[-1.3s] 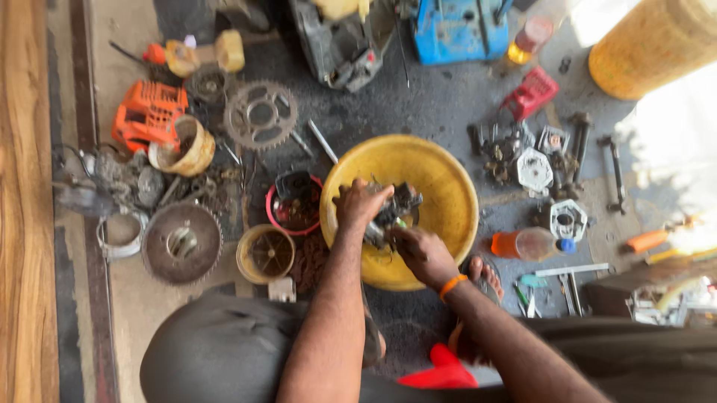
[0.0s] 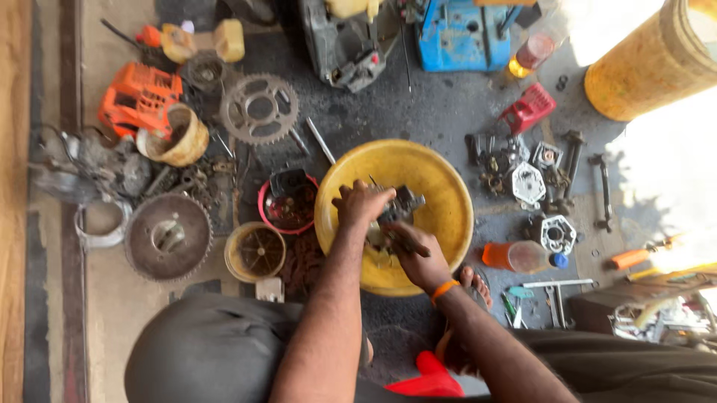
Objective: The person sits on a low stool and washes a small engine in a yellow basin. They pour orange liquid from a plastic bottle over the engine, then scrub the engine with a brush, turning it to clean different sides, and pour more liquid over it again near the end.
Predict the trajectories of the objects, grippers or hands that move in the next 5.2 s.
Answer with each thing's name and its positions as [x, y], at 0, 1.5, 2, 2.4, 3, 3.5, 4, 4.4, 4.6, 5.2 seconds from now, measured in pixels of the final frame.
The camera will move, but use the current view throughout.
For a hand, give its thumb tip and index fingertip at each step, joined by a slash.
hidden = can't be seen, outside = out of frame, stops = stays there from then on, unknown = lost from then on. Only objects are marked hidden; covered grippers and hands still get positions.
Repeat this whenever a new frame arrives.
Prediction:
small metal engine: [388, 214] [386, 213] [386, 208] [384, 210] [398, 210] [400, 210] [399, 210] [401, 209] stops
black-handled paintbrush: [408, 241] [418, 243] [433, 228] [421, 226] [412, 232] [419, 224] [413, 234] [426, 221] [430, 224] [418, 236]
left hand: [391, 191]/[357, 184] [390, 190]/[358, 182] [389, 183]/[355, 180] [386, 181]/[352, 175] [405, 176]/[375, 174] [410, 177]/[378, 173] [403, 178]/[375, 179] stops
right hand: [394, 241]/[390, 226] [412, 242]/[408, 232] [406, 224]/[405, 216] [408, 222]/[412, 215] [405, 232]/[405, 227] [414, 218]/[402, 206] [418, 220]/[403, 208] [420, 212]/[408, 201] [425, 210]/[418, 199] [411, 223]/[404, 213]

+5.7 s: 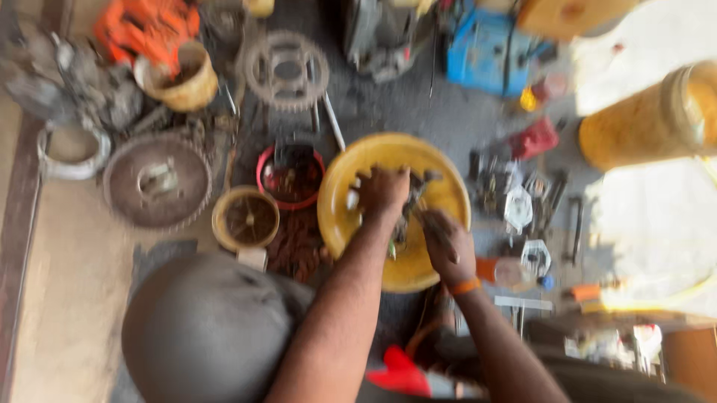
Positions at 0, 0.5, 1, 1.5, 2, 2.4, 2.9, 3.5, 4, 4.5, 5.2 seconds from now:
small metal engine: [403, 200] [405, 197] [388, 197] [379, 201] [403, 198] [406, 197] stops
black-handled paintbrush: [434, 227] [445, 219] [451, 212] stops
green toothbrush: hidden hidden [388, 247] [404, 230] [442, 218] [422, 207] [423, 207] [412, 217] [418, 221] [426, 217] [424, 221]
left hand: [406, 169]/[370, 170] [407, 169]/[376, 171] [389, 162]/[361, 169] [378, 160]/[355, 167] [406, 166]/[377, 173] [404, 165]/[376, 175] [415, 168]/[382, 175] [409, 163]/[376, 169] [410, 166]/[380, 173] [414, 168]/[384, 172] [415, 168]/[385, 174]
right hand: [425, 227]/[422, 216] [441, 214]/[434, 210] [396, 247]/[403, 239] [403, 249]/[409, 243] [453, 240]/[444, 242] [422, 230]/[426, 231] [422, 229]/[427, 239] [413, 243]/[421, 242] [425, 247]/[432, 246] [439, 235]/[442, 230] [435, 242]/[440, 242]

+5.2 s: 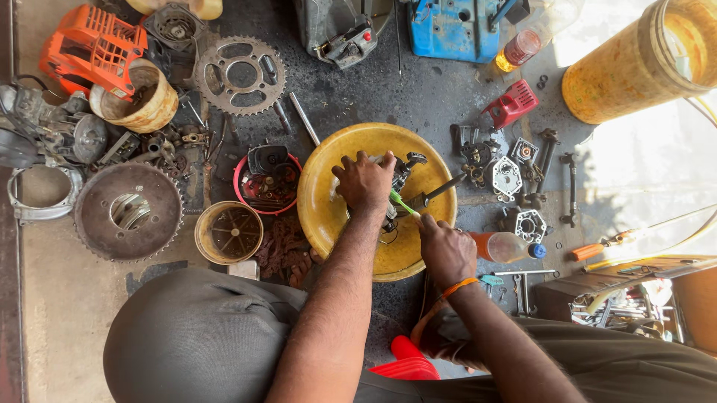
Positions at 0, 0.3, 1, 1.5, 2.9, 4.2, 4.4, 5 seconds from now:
small metal engine: [390, 185] [389, 185] [388, 185] [385, 186] [389, 200] [387, 200] [387, 202] [379, 194]
green toothbrush: [407, 207] [396, 209] [402, 207] [437, 200] [409, 190] [409, 201] [405, 195] [400, 201]
left hand: [389, 155]/[362, 164] [388, 154]/[361, 161] [387, 155]/[360, 161] [385, 155]/[358, 159] [396, 168]/[369, 164] [395, 168]/[370, 164] [396, 176]/[372, 168] [379, 160]/[355, 162]
right hand: [421, 227]/[426, 225] [401, 225]/[393, 234] [412, 227]/[417, 221] [443, 214]/[431, 223] [410, 207]/[419, 218] [416, 215]/[423, 225] [408, 204]/[412, 211] [393, 207]/[389, 224]

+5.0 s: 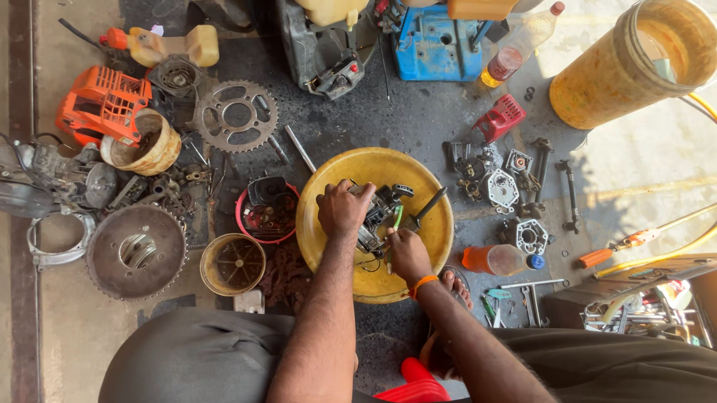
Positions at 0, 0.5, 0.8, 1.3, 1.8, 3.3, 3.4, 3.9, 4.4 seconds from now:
small metal engine: [374, 216] [371, 211] [371, 211] [385, 214] [383, 209] [387, 214] [388, 212] [354, 221] [359, 223]
green toothbrush: [397, 222] [392, 213] [392, 213] [401, 209] [397, 221] [397, 227] [404, 219] [396, 235] [398, 249]
right hand: [390, 228]/[387, 244] [383, 231]/[389, 240] [386, 229]/[393, 238] [393, 222]/[398, 235] [391, 233]/[393, 247] [391, 234]/[396, 244] [392, 234]/[399, 246] [393, 248]/[404, 251] [408, 259]/[408, 260]

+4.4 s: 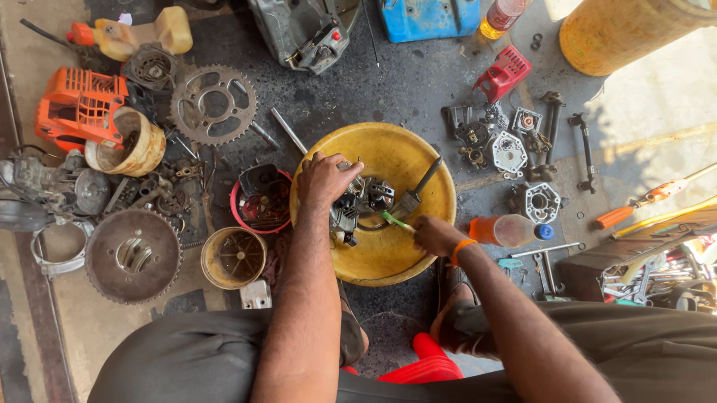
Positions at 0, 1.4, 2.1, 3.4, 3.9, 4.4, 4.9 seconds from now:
small metal engine: [356, 203] [360, 198] [360, 198] [362, 193] [364, 195] [360, 195] [368, 186]
green toothbrush: [401, 224] [407, 206] [396, 202] [400, 201] [413, 207] [397, 211] [400, 231]
left hand: [362, 167]/[345, 162] [364, 159]/[347, 156] [364, 158]/[346, 155] [362, 157]/[344, 157] [361, 157]/[343, 159] [357, 159]/[325, 164] [363, 158]/[328, 172]
right hand: [412, 234]/[413, 235] [417, 212]/[419, 214] [408, 206]/[412, 204] [407, 207]/[412, 206] [426, 211]/[434, 211] [401, 221]/[406, 221] [405, 236]/[401, 249]

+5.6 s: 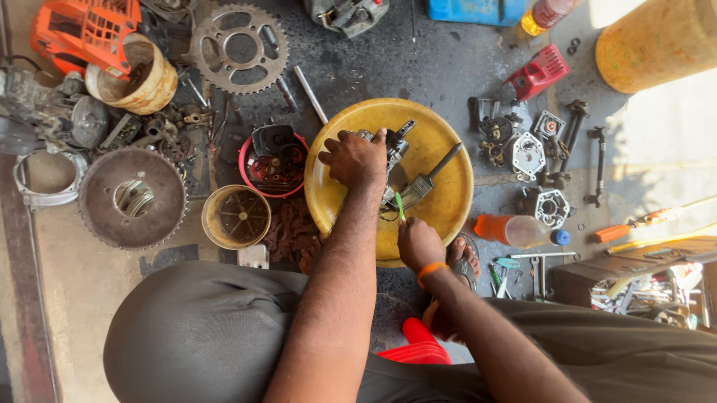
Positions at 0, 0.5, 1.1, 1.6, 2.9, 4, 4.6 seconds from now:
small metal engine: [385, 160] [388, 163] [364, 176] [378, 169] stops
green toothbrush: [401, 210] [397, 218] [402, 200] [387, 199] [384, 199] [391, 195] [393, 197]
left hand: [384, 133]/[346, 147] [385, 138]/[350, 143] [371, 145]/[339, 135] [381, 137]/[345, 135] [379, 140]/[344, 140] [386, 137]/[344, 141] [383, 139]/[347, 131]
right hand: [401, 224]/[406, 236] [397, 227]/[402, 237] [401, 208]/[402, 214] [393, 210]/[389, 225] [390, 213]/[388, 228] [392, 204]/[386, 221] [401, 210]/[409, 215]

